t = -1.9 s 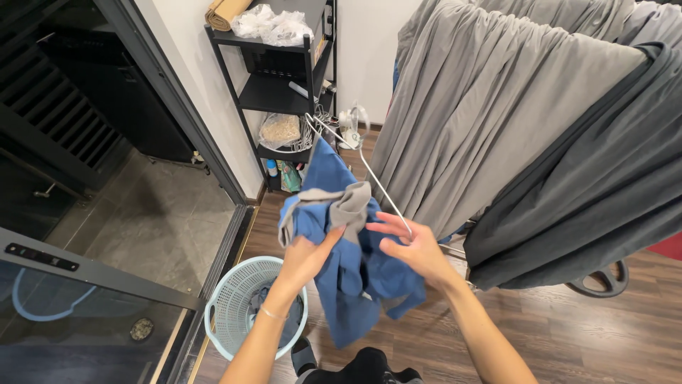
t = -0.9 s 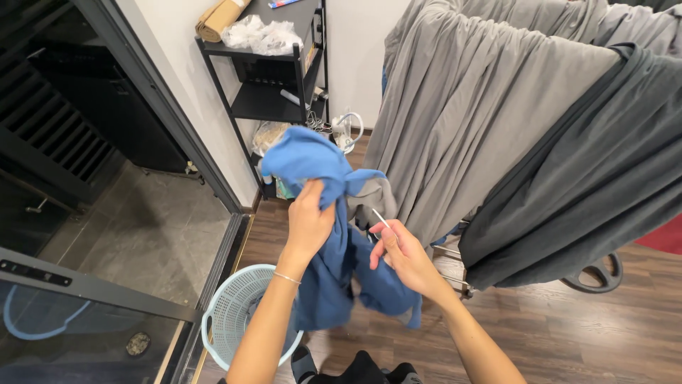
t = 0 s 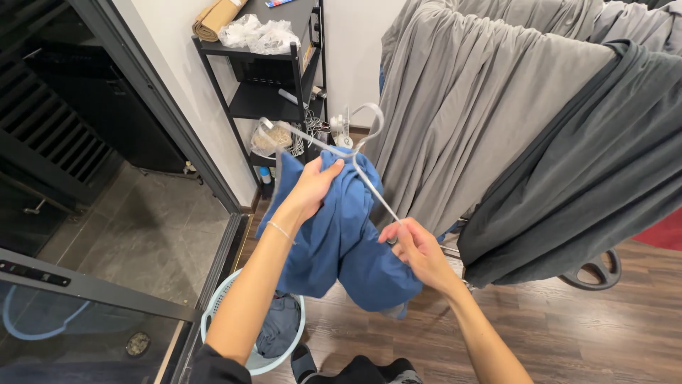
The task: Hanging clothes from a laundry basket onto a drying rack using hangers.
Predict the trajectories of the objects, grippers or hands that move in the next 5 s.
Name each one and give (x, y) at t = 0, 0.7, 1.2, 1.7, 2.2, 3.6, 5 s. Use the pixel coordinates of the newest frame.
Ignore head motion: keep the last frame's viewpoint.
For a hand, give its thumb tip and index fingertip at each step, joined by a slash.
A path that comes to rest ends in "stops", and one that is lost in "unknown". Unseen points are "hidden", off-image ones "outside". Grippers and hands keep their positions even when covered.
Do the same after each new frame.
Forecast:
blue garment with grey trim: (341, 235) (345, 236) (352, 229) (354, 231) (346, 257) (337, 237) (475, 266)
white wire hanger: (352, 162) (334, 177) (362, 173) (368, 173) (369, 186) (357, 194) (490, 222)
left hand: (346, 165)/(350, 161) (332, 177)/(331, 166) (293, 183)/(279, 172) (284, 187)/(286, 181) (285, 184)/(277, 183) (276, 206)/(259, 215) (401, 197)/(389, 202)
right hand: (397, 230)/(388, 238) (387, 236)/(392, 244) (421, 232)/(418, 242) (428, 225)/(428, 243) (438, 230)/(433, 244) (409, 205)/(404, 213) (573, 299)/(594, 284)

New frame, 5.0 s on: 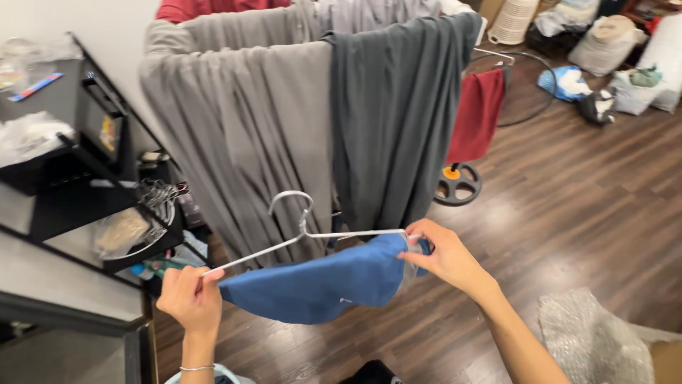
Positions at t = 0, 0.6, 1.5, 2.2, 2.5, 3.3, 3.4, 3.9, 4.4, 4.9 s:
blue garment with grey trim: (320, 283) (414, 270) (549, 89) (527, 47) (525, 48) (507, 65) (508, 67) (505, 44) (435, 104) (443, 108)
white wire hanger: (306, 239) (424, 209) (513, 62) (469, 9) (460, 25) (451, 38) (451, 40) (445, 43) stops
white wire hanger with red garment: (477, 107) (477, 107) (477, 107) (477, 107) (477, 107) (441, 42) (442, 42) (425, 57) (419, 59) (419, 59)
left hand: (221, 262)/(213, 273) (349, 194)/(339, 197) (466, 88)/(440, 67) (472, 48)/(447, 43) (472, 25)/(454, 28) (469, 22)/(450, 29) (468, 23)/(448, 30) (504, 48)/(484, 46) (475, 118)/(460, 109) (472, 187)/(450, 196)
right hand: (402, 257)/(409, 235) (495, 246)/(495, 242) (580, 71)/(581, 70) (505, 8)/(505, 11) (502, 15)/(495, 24) (464, 10)/(457, 25) (463, 13)/(457, 27) (463, 58)/(454, 55) (455, 122)/(446, 123) (471, 185)/(465, 203)

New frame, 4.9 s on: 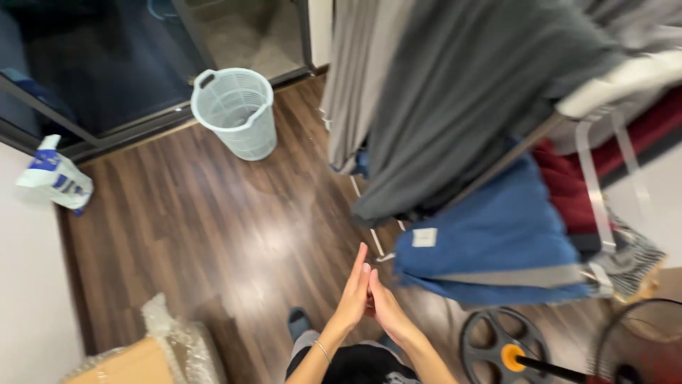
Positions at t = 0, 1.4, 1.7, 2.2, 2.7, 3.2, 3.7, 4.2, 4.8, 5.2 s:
red and dark grey garment: hidden hidden (233, 32) (255, 72) (238, 57) (241, 57) (238, 74) (236, 58) (233, 51) (227, 54)
dark slate-blue garment: hidden (254, 132) (254, 132) (254, 132) (252, 123) (240, 114) (216, 100) (217, 98) (228, 82) (228, 82)
left hand: (368, 267)/(364, 245) (185, 49)/(187, 52) (207, 50)/(206, 55) (240, 80)/(236, 88) (232, 86)/(235, 92) (211, 79)/(216, 85) (189, 61)/(195, 67) (194, 71)/(196, 76) (236, 71)/(235, 71) (229, 79)/(229, 81)
right hand: (375, 272)/(362, 274) (208, 50)/(212, 56) (224, 58)/(234, 64) (255, 86)/(268, 88) (242, 81)/(245, 82) (261, 75)/(263, 75) (268, 91)/(266, 97) (244, 82)/(253, 87) (244, 71)/(246, 77) (240, 79)/(245, 74)

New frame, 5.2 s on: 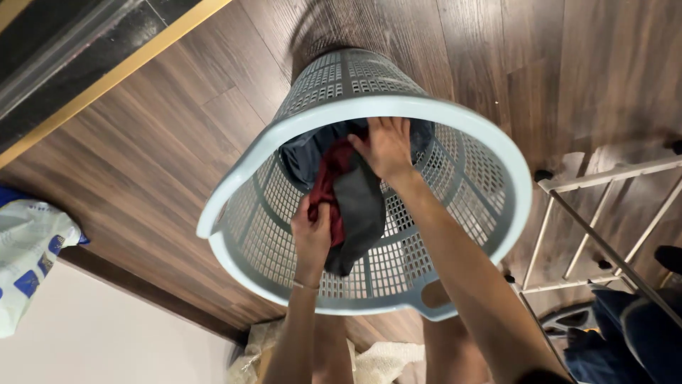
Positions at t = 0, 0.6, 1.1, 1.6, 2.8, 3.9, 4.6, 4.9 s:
red and dark grey garment: (346, 203) (332, 228) (342, 202) (342, 224) hidden hidden hidden hidden
dark slate-blue garment: (307, 153) (307, 153) (325, 153) (320, 156) hidden hidden hidden (375, 166)
left hand: (328, 203)/(324, 193) (333, 182)/(313, 152) (332, 185)/(330, 185) (338, 193)/(323, 184) unknown
right hand: (351, 136)/(369, 102) (343, 194)/(345, 198) (339, 111)/(340, 100) (345, 139)/(352, 139) unknown

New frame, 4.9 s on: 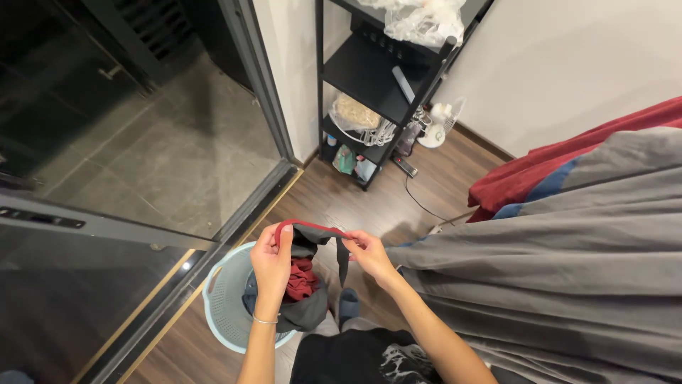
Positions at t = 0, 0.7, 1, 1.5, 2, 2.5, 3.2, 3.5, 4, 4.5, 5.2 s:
red and dark grey garment: (306, 272) (295, 183) (300, 167) (312, 170) (311, 176) (314, 177) (297, 184) (299, 216) (349, 287) (331, 337) outside
white wire hanger: hidden hidden hidden hidden (374, 131) (379, 143) (356, 183) (338, 191) (411, 199) (478, 308) outside
left hand: (288, 230)/(291, 225) (297, 184)/(300, 183) (305, 181)/(305, 180) (313, 186)/(315, 186) (317, 190)/(318, 191) (315, 192)/(318, 194) (310, 195)/(308, 194) (345, 241)/(346, 236) (350, 303)/(337, 270) (323, 334)/(331, 313) outside
right hand: (346, 241)/(342, 237) (351, 196)/(349, 193) (363, 158)/(365, 157) (377, 134)/(381, 137) (373, 132)/(373, 137) (374, 161)/(372, 165) (357, 214)/(348, 221) (341, 217)/(337, 227) (383, 230)/(394, 243) (432, 350)/(421, 350) outside

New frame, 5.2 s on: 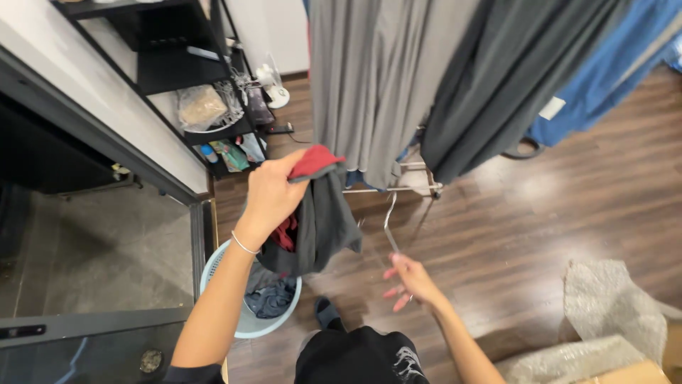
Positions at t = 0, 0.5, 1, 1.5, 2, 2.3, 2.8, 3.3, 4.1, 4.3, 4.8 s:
red and dark grey garment: (314, 213) (419, 246) (496, 239) (507, 235) (538, 228) (585, 232) outside outside outside outside outside
white wire hanger: (384, 235) (456, 254) (514, 257) (547, 199) (616, 166) (662, 160) outside outside outside outside outside
left hand: (308, 176)/(313, 151) (390, 239)/(429, 204) (503, 192)/(497, 176) (521, 265)/(551, 247) (528, 207)/(524, 204) (579, 184)/(560, 178) outside outside outside outside outside
right hand: (395, 258)/(390, 254) (465, 279)/(458, 265) (537, 291)/(511, 278) (551, 259)/(532, 244) (582, 238)/(578, 242) (655, 260)/(656, 267) outside outside outside outside outside

